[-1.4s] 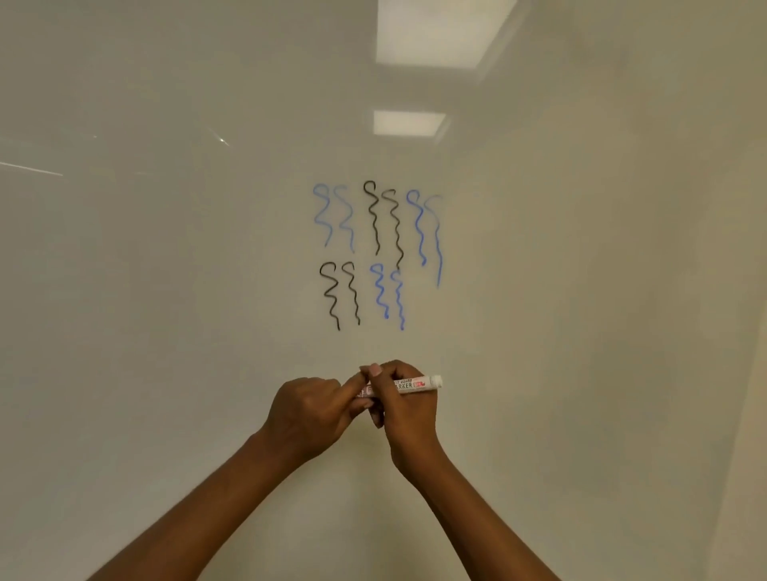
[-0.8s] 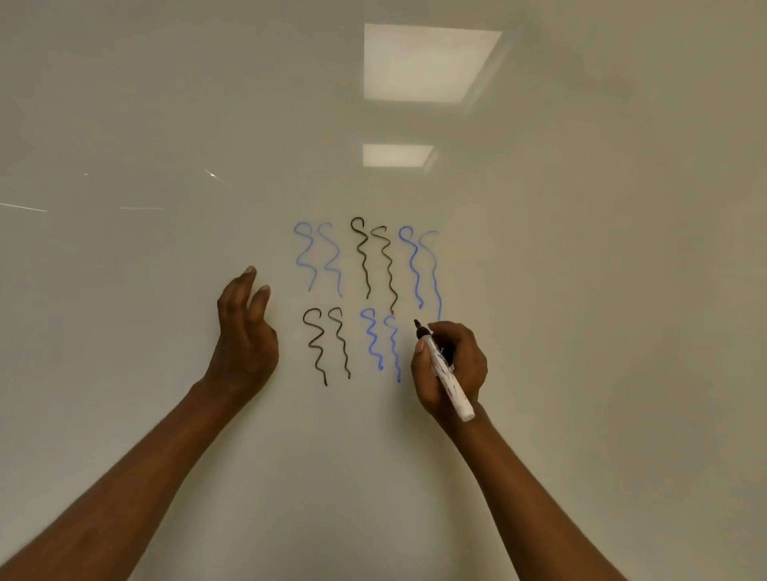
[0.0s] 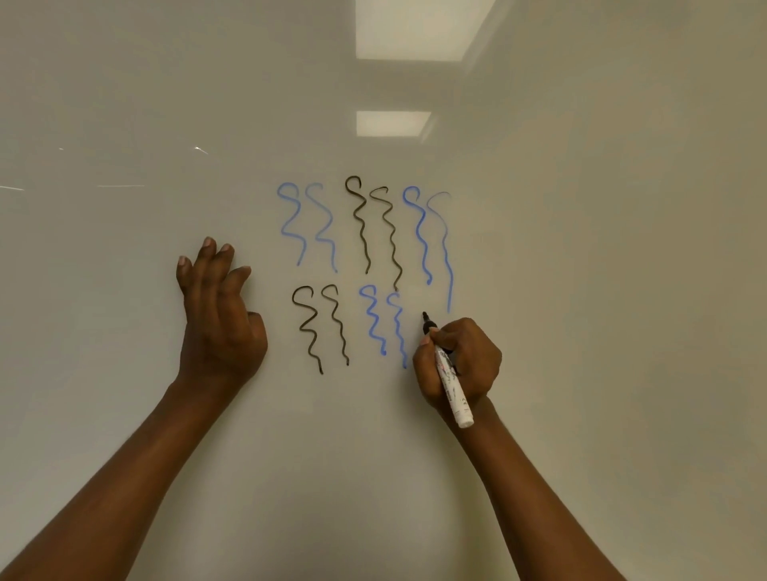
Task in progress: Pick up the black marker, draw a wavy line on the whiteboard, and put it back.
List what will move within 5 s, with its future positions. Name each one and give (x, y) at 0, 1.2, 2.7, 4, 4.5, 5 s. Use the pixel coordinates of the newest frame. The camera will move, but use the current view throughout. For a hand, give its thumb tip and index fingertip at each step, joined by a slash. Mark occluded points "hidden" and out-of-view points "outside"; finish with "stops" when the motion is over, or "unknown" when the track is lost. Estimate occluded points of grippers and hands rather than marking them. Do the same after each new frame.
black whiteboard marker: (448, 374) (470, 361) (417, 469) outside outside outside
left hand: (220, 307)/(239, 265) (222, 313)/(244, 275) (263, 439)/(287, 397) outside outside outside
right hand: (432, 324)/(436, 336) (460, 322)/(456, 335) (371, 451)/(372, 458) outside outside outside

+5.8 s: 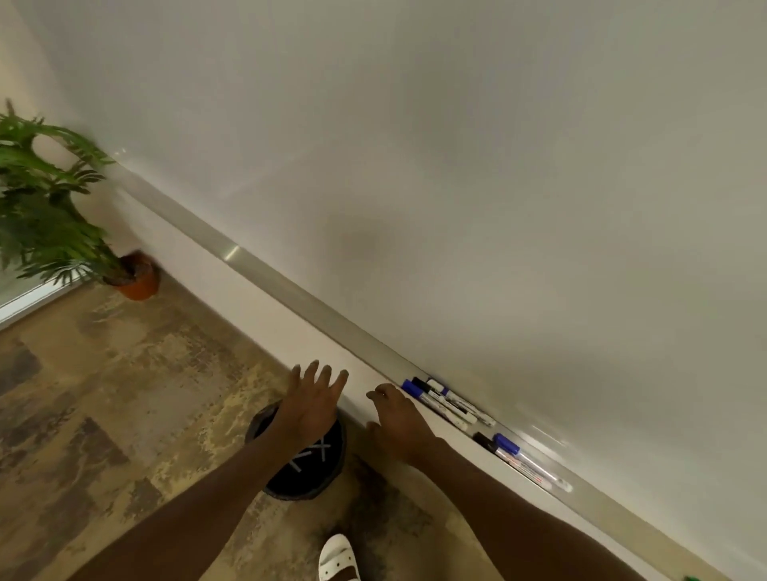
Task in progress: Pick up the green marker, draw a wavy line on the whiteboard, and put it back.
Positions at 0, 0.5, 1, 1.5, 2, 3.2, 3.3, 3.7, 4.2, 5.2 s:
green whiteboard marker: (692, 577) (692, 577) (692, 577) (692, 577) outside outside outside hidden hidden hidden
left hand: (313, 432)/(326, 392) (419, 457)/(439, 418) (543, 533)/(564, 494) outside/(676, 575) outside unknown
right hand: (365, 420)/(369, 389) (459, 447)/(464, 412) (618, 549)/(621, 514) outside outside unknown

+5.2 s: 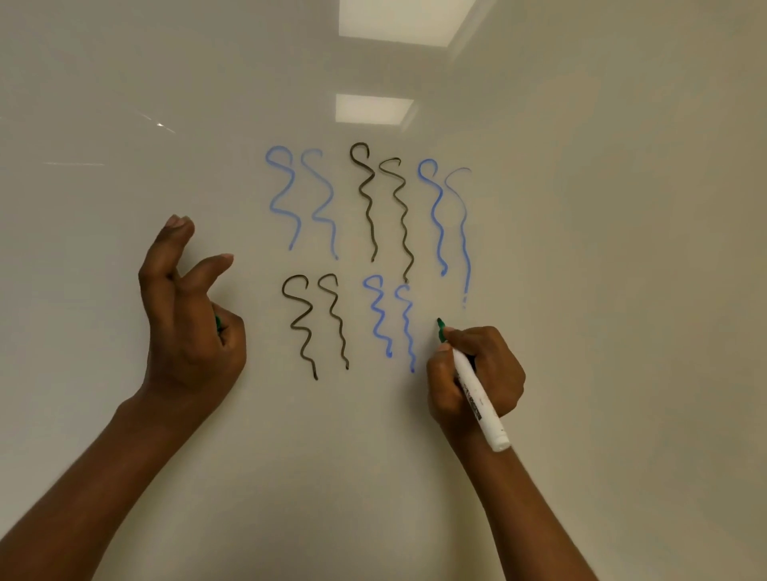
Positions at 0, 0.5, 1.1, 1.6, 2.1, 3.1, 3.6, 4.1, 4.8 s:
green whiteboard marker: (473, 387) (491, 426) (510, 373) (522, 425) (486, 441) (311, 501) outside outside outside
left hand: (194, 303)/(222, 247) (191, 306)/(205, 246) (194, 315)/(215, 251) (191, 310)/(200, 249) (221, 361)/(238, 316) (268, 477)/(298, 455) outside outside outside
right hand: (449, 337)/(442, 332) (459, 379)/(450, 371) (491, 329)/(481, 324) (498, 380)/(492, 374) (438, 402)/(440, 411) unknown

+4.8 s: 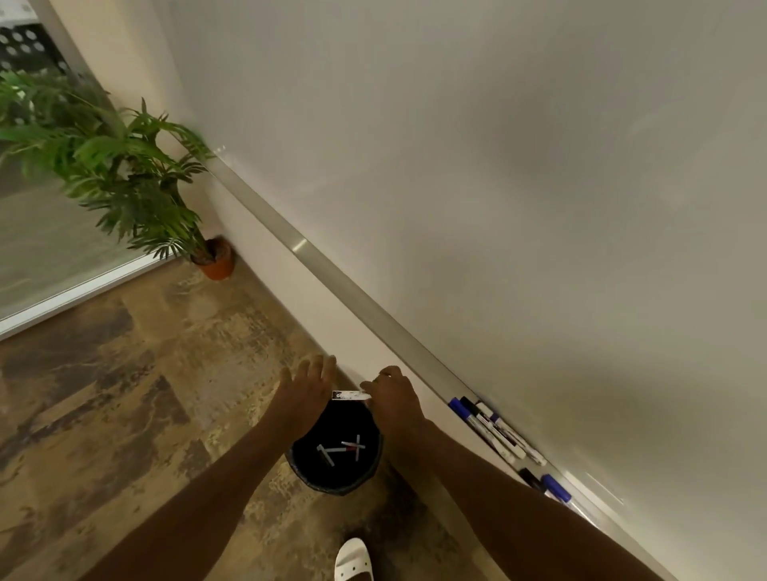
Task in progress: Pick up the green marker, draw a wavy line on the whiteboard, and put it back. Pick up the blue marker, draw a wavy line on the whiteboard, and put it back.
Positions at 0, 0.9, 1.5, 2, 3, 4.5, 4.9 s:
left hand: (315, 414)/(311, 371) (406, 447)/(415, 400) (579, 560)/(551, 504) outside outside unknown
right hand: (370, 401)/(369, 392) (437, 431)/(438, 406) outside/(627, 535) outside outside unknown

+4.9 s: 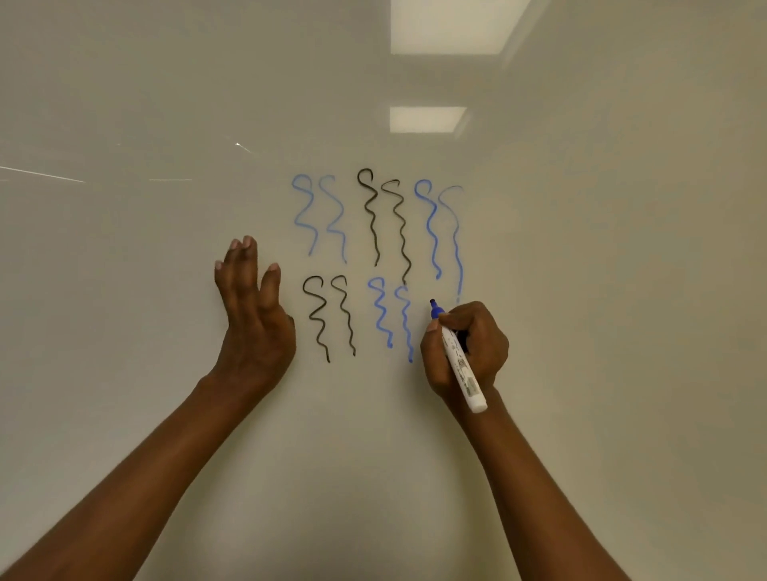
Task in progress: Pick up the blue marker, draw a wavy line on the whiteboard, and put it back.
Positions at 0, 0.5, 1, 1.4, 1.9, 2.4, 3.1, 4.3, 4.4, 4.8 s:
blue whiteboard marker: (458, 357) (452, 360) (465, 406) (510, 394) (512, 376) (511, 422) (454, 410) (284, 514) (260, 533) outside
left hand: (252, 301)/(275, 261) (251, 309)/(268, 272) (255, 304)/(271, 277) (259, 303)/(272, 282) (256, 306)/(272, 285) (258, 306)/(272, 282) (263, 364)/(288, 321) (258, 515)/(235, 468) (219, 553)/(212, 506) outside
right hand: (442, 314)/(446, 320) (422, 313)/(412, 313) (447, 356)/(451, 371) (485, 349)/(491, 370) (492, 333)/(493, 348) (495, 376)/(499, 389) (410, 387)/(420, 400) (225, 548)/(232, 533) (207, 571)/(208, 567) outside

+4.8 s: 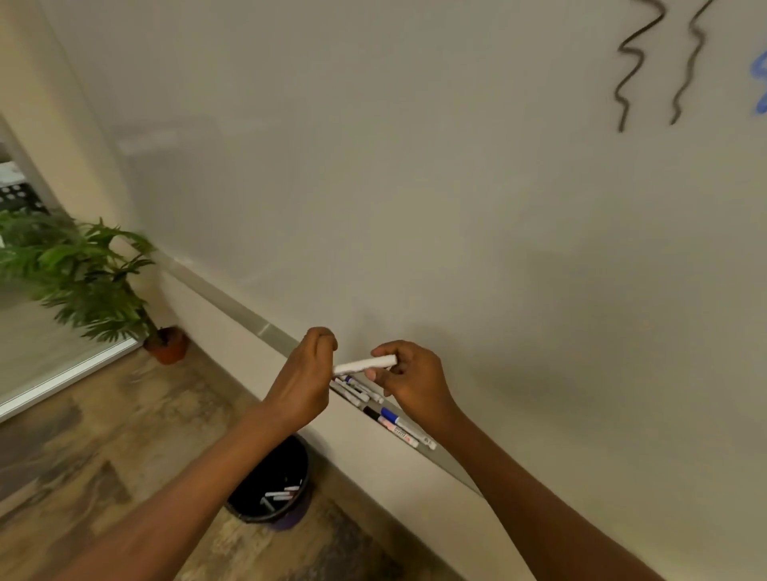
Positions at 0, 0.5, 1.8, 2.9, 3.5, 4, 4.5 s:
blue whiteboard marker: (360, 365) (274, 393) hidden hidden hidden hidden hidden
blue whiteboard marker: (589, 555) (589, 555) (589, 555) (627, 570) (590, 552) (574, 436) (717, 295)
left hand: (314, 383)/(334, 349) (235, 411)/(242, 397) (275, 419)/(290, 385) (520, 549)/(541, 518) (557, 562)/(564, 545) (572, 431)/(561, 419) (637, 265)/(618, 275)
right hand: (368, 371)/(372, 357) (282, 397)/(285, 397) (302, 399)/(310, 373) (592, 578)/(588, 558) outside/(602, 569) (573, 435)/(578, 439) (647, 251)/(660, 283)

